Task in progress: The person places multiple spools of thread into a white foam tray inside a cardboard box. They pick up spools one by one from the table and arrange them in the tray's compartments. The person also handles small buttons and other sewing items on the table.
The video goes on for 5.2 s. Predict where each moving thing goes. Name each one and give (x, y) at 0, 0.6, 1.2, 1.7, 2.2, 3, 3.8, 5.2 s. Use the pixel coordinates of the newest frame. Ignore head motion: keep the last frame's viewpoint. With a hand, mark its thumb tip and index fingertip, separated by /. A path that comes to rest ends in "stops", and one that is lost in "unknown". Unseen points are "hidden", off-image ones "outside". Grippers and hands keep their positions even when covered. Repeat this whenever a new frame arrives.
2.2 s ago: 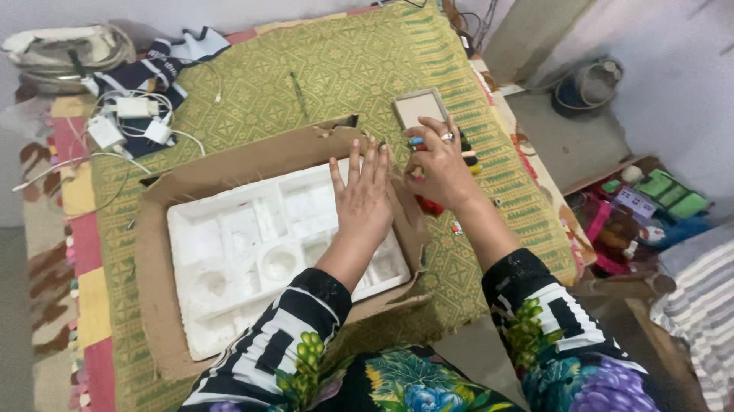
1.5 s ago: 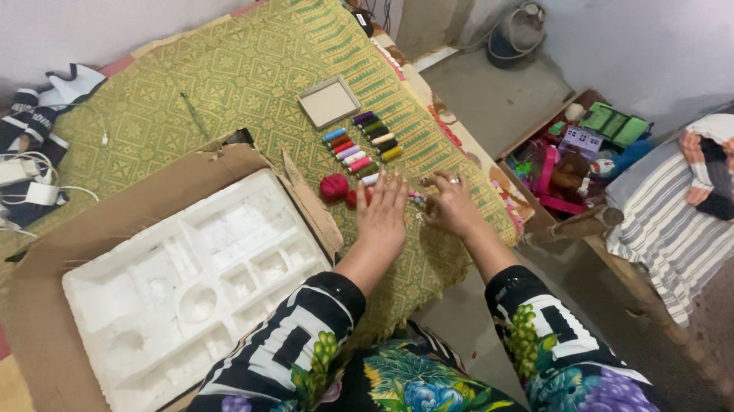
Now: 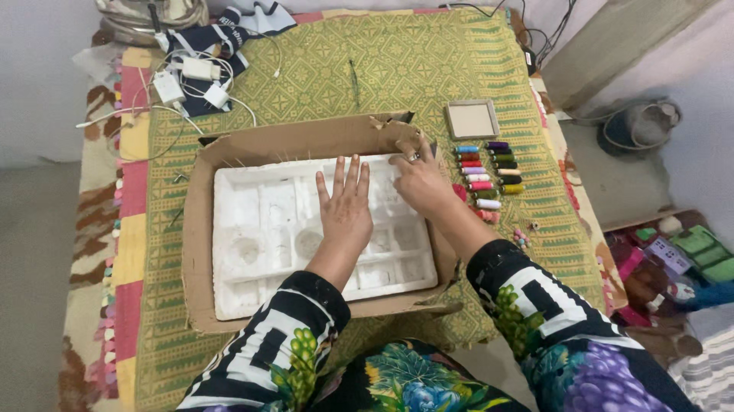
left hand: (357, 202)/(363, 163) (357, 205)/(363, 169) (358, 205)/(365, 168) (364, 196)/(370, 159) (456, 198)/(457, 152) (525, 237)/(537, 193) (493, 203)/(504, 161) (357, 204)/(362, 168)
right hand: (399, 187)/(404, 188) (402, 198)/(396, 191) (394, 201)/(397, 201) (397, 191)/(400, 191) (471, 184)/(482, 184) (532, 243)/(527, 226) (533, 201)/(535, 192) (398, 204)/(399, 200)

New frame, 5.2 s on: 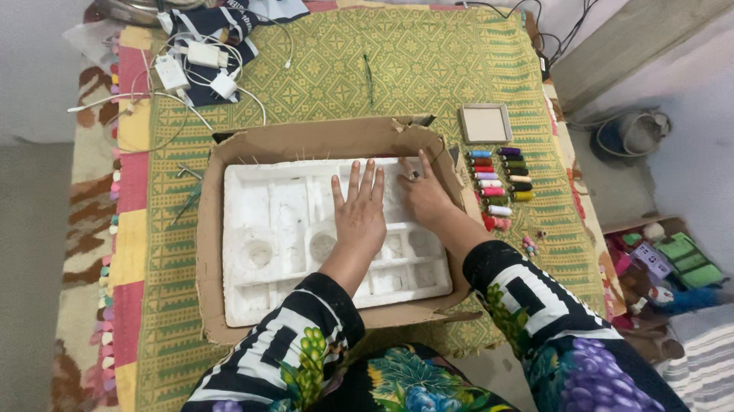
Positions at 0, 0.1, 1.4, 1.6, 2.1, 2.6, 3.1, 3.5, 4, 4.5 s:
left hand: (372, 205)/(379, 168) (373, 205)/(379, 170) (530, 214)/(532, 168) (539, 221)/(553, 184) (531, 239)/(547, 207) (548, 220)/(557, 183) (445, 197)/(450, 153) (367, 197)/(371, 160) (360, 200)/(365, 164) (361, 203)/(367, 166)
right hand: (410, 206)/(410, 202) (411, 205)/(410, 201) (547, 213)/(554, 207) (549, 236)/(561, 235) (531, 260)/(531, 243) (546, 234)/(556, 225) (486, 187)/(484, 170) (418, 189)/(409, 182) (400, 205)/(404, 206) (397, 200)/(401, 205)

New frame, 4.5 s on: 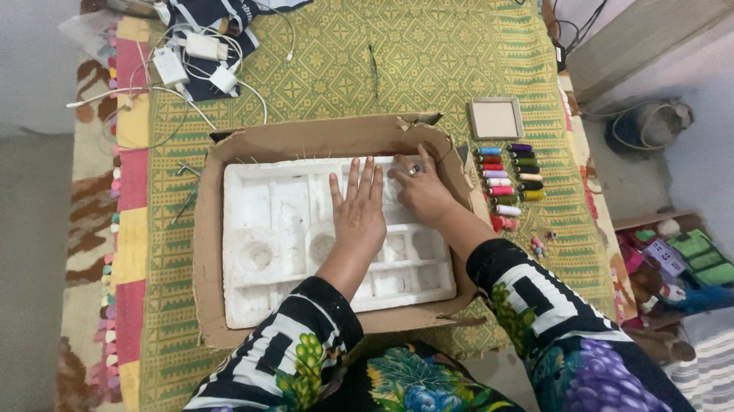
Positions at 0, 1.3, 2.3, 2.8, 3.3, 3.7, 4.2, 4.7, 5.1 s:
left hand: (370, 205)/(376, 168) (500, 200)/(519, 158) (543, 241)/(561, 208) (523, 210)/(537, 168) (410, 196)/(411, 152) (373, 193)/(376, 155) (373, 194)/(377, 155) (383, 188)/(383, 148) (447, 183)/(451, 136)
right hand: (407, 201)/(411, 206) (534, 206)/(541, 198) (543, 262)/(548, 241) (536, 209)/(540, 200) (436, 187)/(434, 186) (406, 206)/(411, 209) (405, 208)/(410, 210) (427, 178)/(429, 177) (484, 179)/(491, 174)

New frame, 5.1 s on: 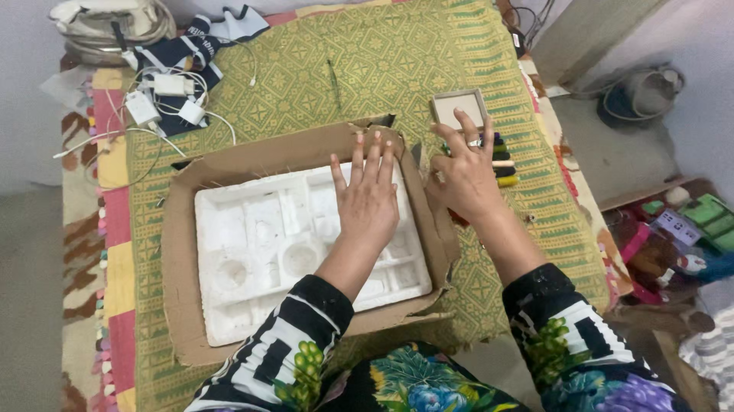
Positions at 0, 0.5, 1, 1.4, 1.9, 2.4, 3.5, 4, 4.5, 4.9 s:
white thread spool: (479, 198) (479, 198) (479, 198) (479, 198) (479, 198) (479, 198) (510, 176) (427, 154) (313, 187) (318, 196)
left hand: (393, 188)/(388, 143) (491, 209)/(491, 166) (502, 234)/(511, 196) (499, 238)/(504, 199) (490, 216)/(486, 179) (479, 217)/(467, 189) (508, 221)/(492, 178) (416, 217)/(404, 169) (314, 241)/(299, 201) (323, 251)/(309, 209)
right hand: (433, 179)/(438, 174) (501, 210)/(515, 205) (516, 248)/(517, 230) (520, 251)/(522, 236) (518, 224)/(524, 211) (502, 212)/(503, 201) (527, 195)/(527, 170) (460, 170)/(447, 143) (350, 191)/(328, 174) (350, 203)/(330, 182)

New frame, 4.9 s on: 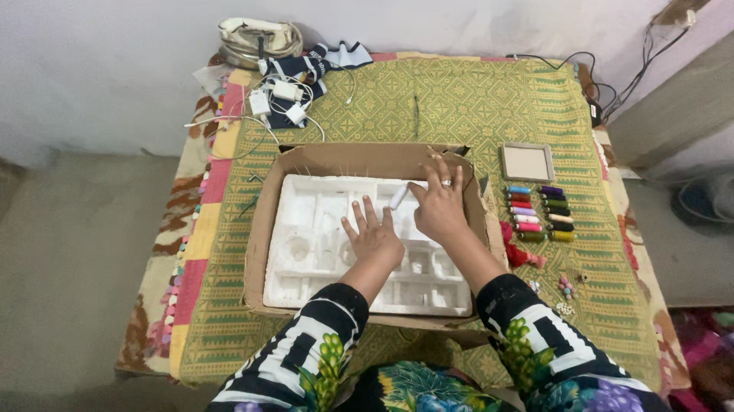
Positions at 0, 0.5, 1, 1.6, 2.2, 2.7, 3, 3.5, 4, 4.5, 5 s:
white thread spool: (398, 197) (440, 187) (522, 194) (414, 194) hidden hidden hidden (385, 205) stops
left hand: (390, 247)/(385, 207) (421, 232)/(421, 193) (507, 223)/(497, 189) (414, 236)/(398, 206) (392, 232)/(382, 222) (388, 235)/(379, 204) (387, 238)/(369, 204) (372, 242)/(367, 199) (384, 245)/(366, 200) (402, 232)/(388, 188) (478, 209)/(474, 166)
right hand: (424, 210)/(411, 187) (465, 201)/(457, 179) (547, 209)/(546, 198) (440, 195)/(430, 185) (393, 217)/(391, 193) (393, 206)/(393, 190) (376, 188)/(379, 176) (369, 178)/(373, 176) (372, 171)/(375, 169) (408, 156)/(411, 150) (494, 149)/(501, 146)

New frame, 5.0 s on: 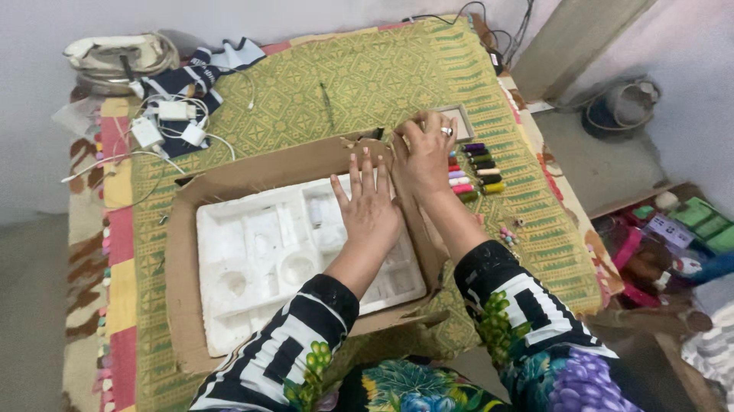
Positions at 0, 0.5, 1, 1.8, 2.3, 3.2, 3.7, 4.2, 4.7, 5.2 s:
left hand: (395, 202)/(379, 160) (465, 188)/(456, 147) (501, 212)/(486, 160) (500, 210)/(491, 170) (507, 214)/(492, 161) (331, 224)/(316, 185) (293, 250)/(266, 217) (296, 264)/(280, 226) (296, 262)/(280, 225) (311, 236)/(283, 197)
right hand: (393, 139)/(399, 135) (481, 150)/(487, 145) (507, 182)/(513, 182) (505, 202)/(517, 208) (508, 176)/(527, 164) (329, 196)/(333, 163) (276, 206)/(274, 189) (264, 198)/(261, 187) (257, 186)/(258, 184) (291, 171)/(294, 166)

